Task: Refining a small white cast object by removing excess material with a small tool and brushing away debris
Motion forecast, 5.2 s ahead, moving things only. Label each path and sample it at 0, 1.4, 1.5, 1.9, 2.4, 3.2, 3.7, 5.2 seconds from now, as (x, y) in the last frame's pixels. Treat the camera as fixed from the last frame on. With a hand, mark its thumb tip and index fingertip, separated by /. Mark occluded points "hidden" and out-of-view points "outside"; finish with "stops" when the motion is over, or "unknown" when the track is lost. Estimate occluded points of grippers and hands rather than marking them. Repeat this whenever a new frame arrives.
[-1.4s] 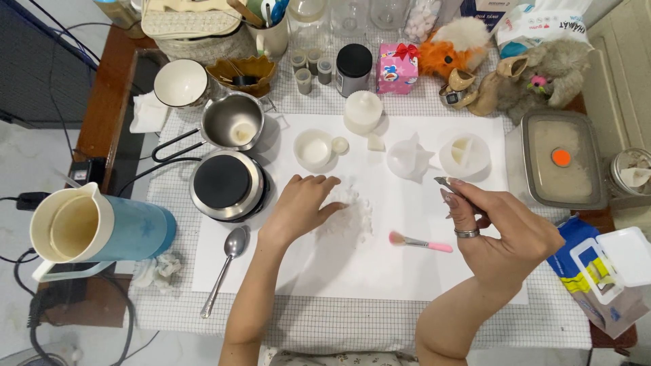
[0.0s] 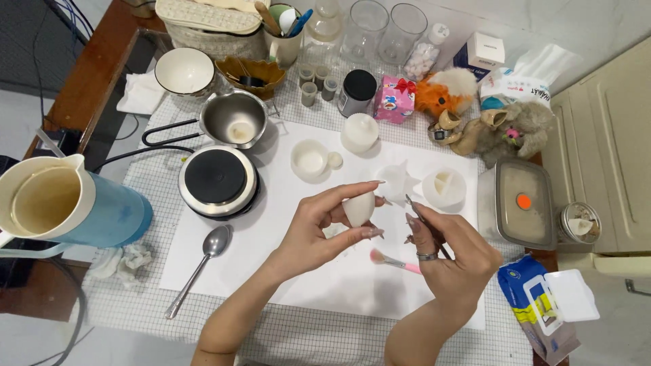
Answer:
small white cast piece: (358, 208) (311, 187) (312, 190) (319, 211) (319, 187) (335, 206) (333, 209) (338, 222)
thin metal sculpting tool: (429, 229) (392, 236) (390, 233) (383, 235) (380, 230) (368, 237) (366, 236) (368, 243)
left hand: (375, 234)/(378, 185) (314, 190)/(336, 169) (332, 201)/(337, 164) (306, 202)/(350, 200) (345, 232)/(335, 159) (355, 225)/(357, 182) (355, 227)/(352, 187) (361, 240)/(358, 207)
right hand: (415, 216)/(420, 209) (393, 236)/(395, 227) (392, 233)/(392, 223) (384, 233)/(386, 230) (381, 231)/(385, 225) (378, 232)/(373, 226) (378, 235)/(375, 225) (388, 236)/(378, 233)

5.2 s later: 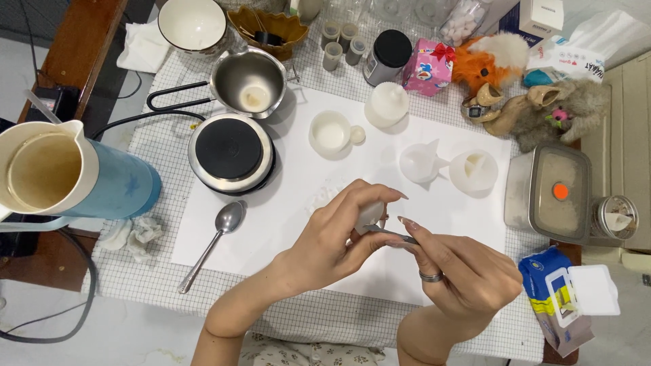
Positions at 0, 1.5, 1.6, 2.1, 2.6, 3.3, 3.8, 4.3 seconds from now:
small white cast piece: (370, 215) (363, 232) (363, 234) (269, 177) (113, 187) (88, 176) (80, 152) (315, 182)
thin metal sculpting tool: (401, 238) (403, 237) (403, 237) (386, 179) (299, 92) (234, 25) (232, 31) (412, 198)
left hand: (396, 237)/(395, 200) (397, 232)/(389, 220) (400, 234)/(392, 220) (309, 174)/(301, 171) (142, 162)/(156, 171) (109, 146)/(127, 155) (89, 139)/(84, 113) (357, 236)/(344, 152)
right hand: (424, 232)/(412, 227) (413, 227)/(417, 225) (420, 232)/(417, 226) (389, 179)/(390, 170) (238, 48)/outside (228, 24)/(211, 7) (228, 38)/(228, 31) (409, 196)/(408, 186)

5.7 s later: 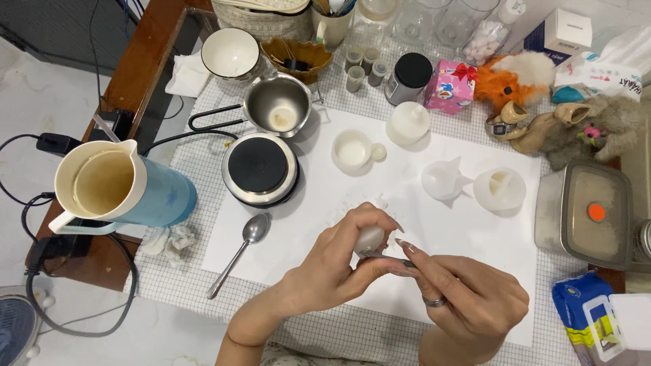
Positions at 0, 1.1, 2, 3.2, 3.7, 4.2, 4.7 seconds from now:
small white cast piece: (368, 240) (365, 241) (357, 245) (228, 41) (223, 42) (278, 103) (391, 216)
thin metal sculpting tool: (404, 263) (403, 264) (407, 253) (257, 50) (269, 53) (366, 138) (429, 252)
left hand: (401, 264)/(390, 229) (403, 272)/(384, 229) (404, 259)/(382, 239) (250, 41)/(237, 40) (237, 45)/(232, 41) (282, 89)/(297, 87) (426, 251)/(413, 198)
right hand: (433, 252)/(412, 250) (441, 252)/(412, 253) (422, 235)/(420, 243) (260, 51)/(264, 53) (281, 56)/(280, 58) (364, 140)/(364, 134) (435, 254)/(432, 245)

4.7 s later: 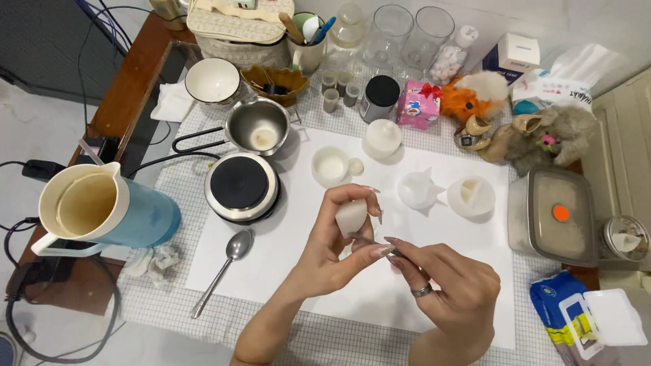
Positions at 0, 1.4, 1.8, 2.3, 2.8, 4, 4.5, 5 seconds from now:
small white cast piece: (351, 218) (348, 239) (351, 243) (348, 247) (349, 247) (353, 247) (235, 153) (287, 187)
thin metal sculpting tool: (392, 251) (400, 254) (398, 268) (400, 270) (403, 268) (410, 255) (423, 250) (425, 250)
left hand: (384, 248)/(371, 200) (397, 251)/(365, 223) (399, 273)/(366, 220) (393, 266)/(364, 236) (392, 261)/(367, 235) (388, 247)/(375, 239) (246, 128)/(259, 139) (213, 78)/(197, 67)
right hand: (397, 253)/(394, 243) (436, 243)/(414, 243) (425, 256)/(414, 260) (437, 263)/(417, 263) (429, 266)/(423, 261) (458, 249)/(428, 250) (456, 250)/(443, 247) (440, 249)/(443, 241)

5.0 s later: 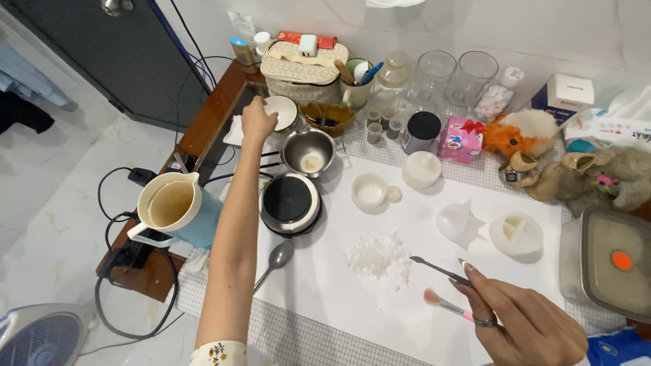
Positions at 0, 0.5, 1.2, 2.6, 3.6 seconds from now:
small white cast piece: (328, 204) (372, 239) (383, 251) (372, 256) hidden
thin metal sculpting tool: (453, 276) (456, 284) (419, 283) (421, 267) (437, 279)
left hand: (276, 113)/(265, 104) (367, 217)/(383, 241) (416, 283)/(402, 234) (406, 256)/(405, 257) (384, 219)/(394, 232)
right hand: (468, 276)/(471, 268) (462, 290)/(463, 277) (425, 282)/(425, 273) (424, 263)/(426, 257) (428, 276)/(431, 267)

